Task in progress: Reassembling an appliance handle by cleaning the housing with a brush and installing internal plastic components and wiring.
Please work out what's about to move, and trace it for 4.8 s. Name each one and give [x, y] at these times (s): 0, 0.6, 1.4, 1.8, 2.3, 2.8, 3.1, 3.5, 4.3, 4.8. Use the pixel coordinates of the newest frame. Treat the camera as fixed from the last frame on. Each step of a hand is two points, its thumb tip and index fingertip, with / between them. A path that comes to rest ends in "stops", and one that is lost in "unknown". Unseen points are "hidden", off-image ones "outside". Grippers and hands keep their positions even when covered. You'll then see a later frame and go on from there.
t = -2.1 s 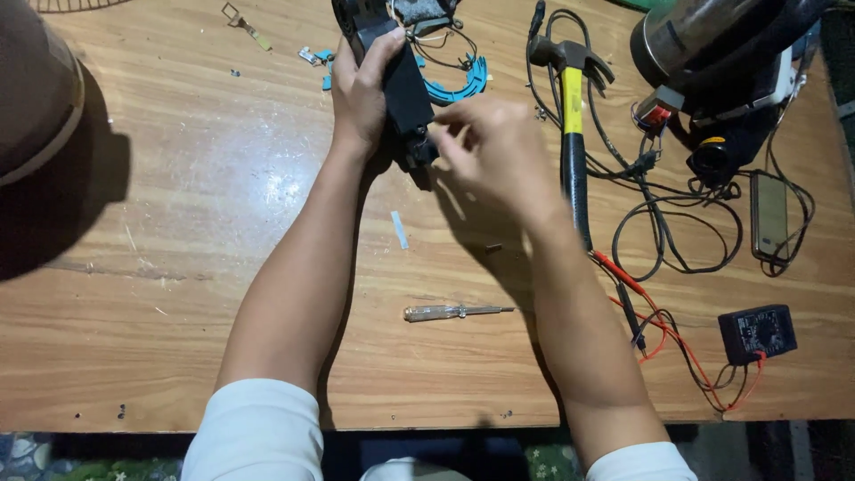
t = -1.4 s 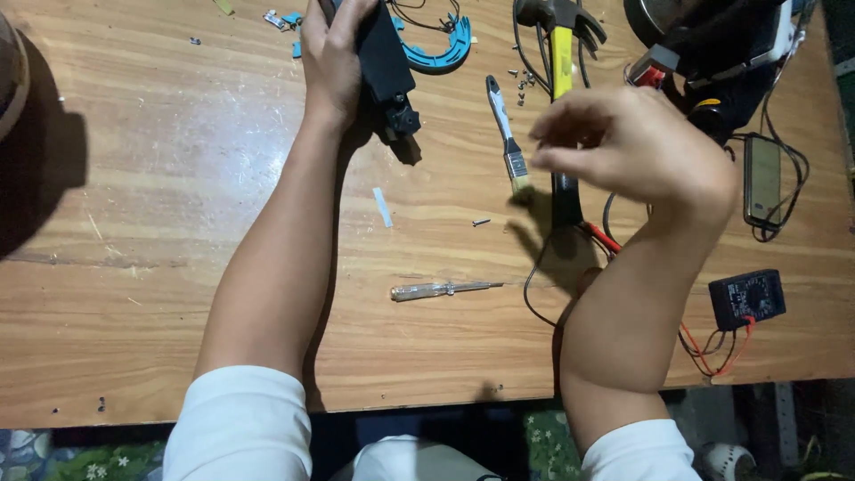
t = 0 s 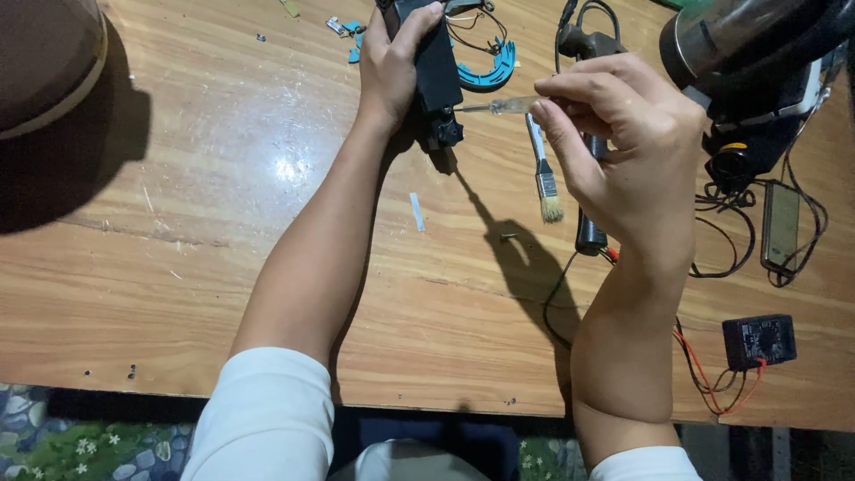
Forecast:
right hand: [535, 98]/[542, 85] [522, 104]/[527, 89] [496, 96]/[515, 94] [483, 111]/[500, 106] [487, 117]/[500, 107] [479, 109]/[518, 117] [482, 106]/[506, 111] [478, 102]/[493, 102] [486, 109]/[493, 91] [471, 93]/[492, 94]

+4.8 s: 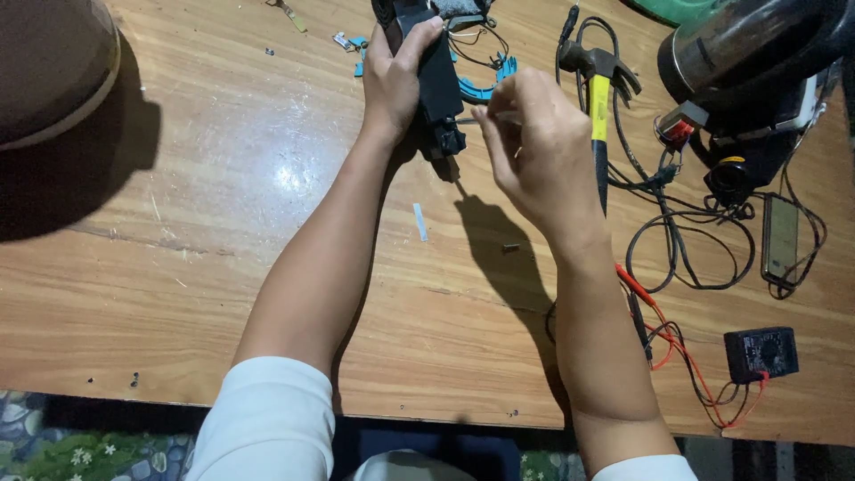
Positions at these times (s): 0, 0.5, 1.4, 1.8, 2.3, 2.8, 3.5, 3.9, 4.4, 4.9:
black plastic handle housing: [430, 61] [430, 59] [430, 62] [429, 65] [431, 67] [431, 68] [412, 68] stops
clear-handled tester screwdriver: [505, 118] [505, 111] [508, 114] [512, 109] [541, 88] [479, 111] [462, 117] [460, 120] [470, 118] [501, 114]
left hand: [433, 27]/[428, 22] [434, 26]/[430, 22] [436, 29]/[432, 30] [438, 31]/[437, 29] [441, 30]/[438, 40] [441, 31]/[436, 37] [405, 12]/[429, 38] [401, 16]/[417, 47] [411, 25]/[424, 53] [402, 18]/[429, 39]
right hand: [478, 107]/[499, 108] [483, 97]/[497, 97] [478, 106]/[498, 115] [494, 109]/[504, 104] [533, 104]/[518, 105] [453, 119]/[462, 127] [457, 129]/[461, 130] [443, 126]/[460, 137] [449, 127]/[471, 143] [481, 125]/[490, 133]

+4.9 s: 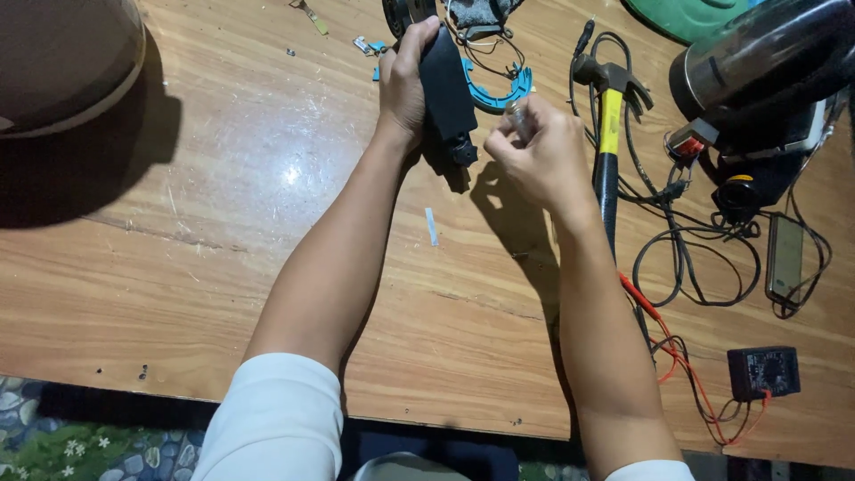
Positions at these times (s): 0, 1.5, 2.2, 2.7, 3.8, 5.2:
black plastic handle housing: [434, 73] [431, 70] [435, 68] [437, 70] [438, 70] [452, 81]
black plastic handle cover: [445, 81] [443, 68] [442, 73] [448, 72] [451, 73] [482, 58]
clear-handled tester screwdriver: [518, 123] [487, 122] [470, 134] [485, 128] [504, 123] [542, 105]
left hand: [426, 25]/[451, 46] [379, 19]/[435, 29] [388, 21]/[394, 9] [382, 22]/[393, 20] [386, 19]/[418, 42] [414, 20]/[429, 83]
right hand: [498, 133]/[506, 141] [449, 120]/[468, 87] [443, 136]/[455, 97] [454, 123]/[466, 91] [459, 112]/[476, 95] [504, 89]/[514, 75]

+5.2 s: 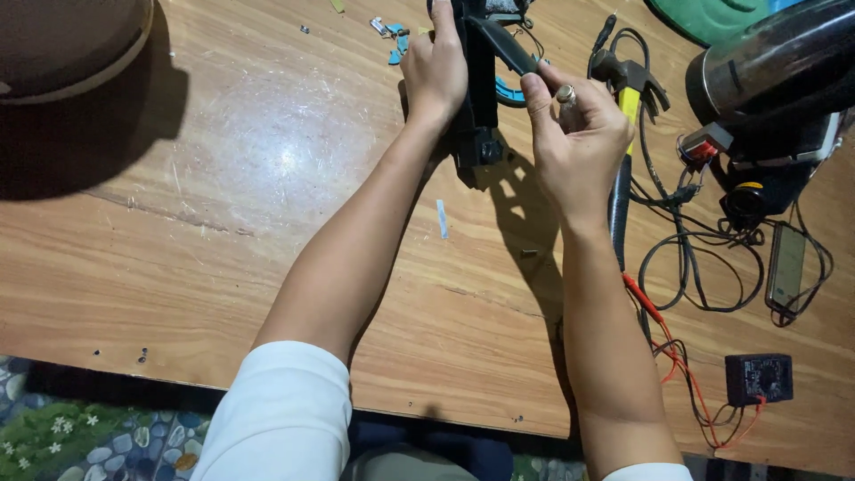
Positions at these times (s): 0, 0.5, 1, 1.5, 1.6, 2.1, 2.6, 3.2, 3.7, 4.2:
black plastic handle cover: [508, 47] [486, 64] [483, 63] [483, 64] [483, 63] [475, 63] [477, 62] [469, 75] stops
clear-handled tester screwdriver: [566, 99] [525, 120] [530, 116] [524, 119] [523, 120] [500, 129] [505, 127] [488, 128] [567, 139] [533, 128]
left hand: [437, 2]/[447, 70] [429, 1]/[459, 56] outside/[457, 59] outside/[460, 45] outside/[461, 51] outside/[459, 47] outside/[462, 46] [491, 36]/[469, 35] [492, 31]/[472, 25] [491, 33]/[473, 29]
right hand: [529, 80]/[540, 66] [485, 105]/[502, 93] [482, 107]/[499, 97] [475, 109]/[492, 102] [475, 109]/[493, 99] [464, 123]/[486, 96] [464, 119]/[486, 95] [453, 125]/[476, 99] [535, 158]/[541, 140] [521, 141]/[514, 140]

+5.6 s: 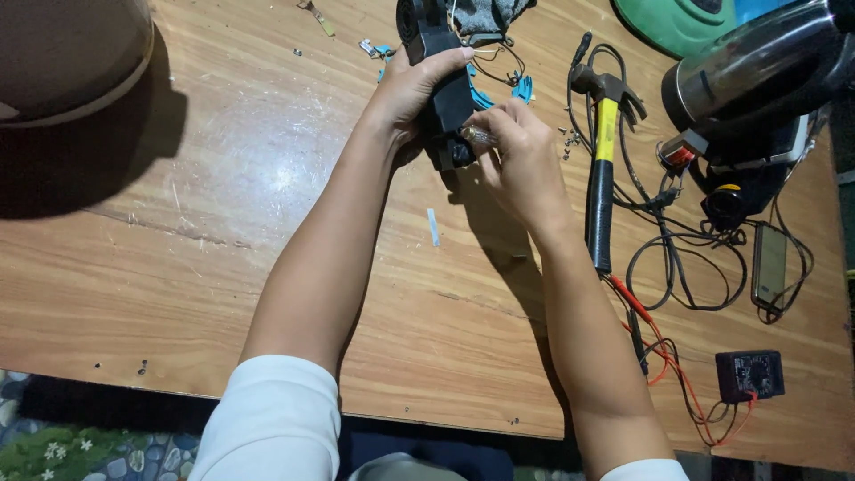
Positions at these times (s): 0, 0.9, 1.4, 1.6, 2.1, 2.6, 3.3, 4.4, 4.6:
clear-handled tester screwdriver: [478, 136] [488, 131] [488, 132] [482, 140] [495, 129] [499, 129] [496, 130] [492, 130] [500, 116]
right hand: [484, 141]/[472, 123] [463, 127]/[472, 131] [462, 125]/[478, 132] [460, 124]/[471, 132] [459, 131]/[464, 139] [465, 129]/[464, 132] [463, 131]/[469, 144] [464, 127]/[470, 137] [475, 124]/[474, 126]

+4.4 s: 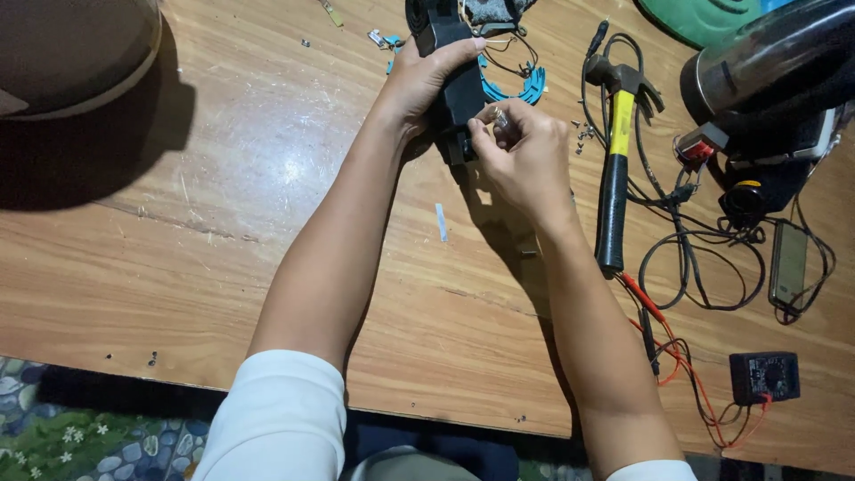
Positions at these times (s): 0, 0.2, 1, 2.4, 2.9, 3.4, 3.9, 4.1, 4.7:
clear-handled tester screwdriver: [502, 123] [511, 109] [536, 113] [529, 116] [525, 112] [522, 118] [523, 117] [522, 115] [516, 105]
right hand: [473, 120]/[480, 130] [485, 117]/[484, 119] [533, 107]/[538, 92] [514, 111]/[527, 107] [516, 104]/[534, 105] [516, 99]/[543, 110] [518, 107]/[542, 110] [507, 105]/[528, 105] [509, 100]/[518, 84]

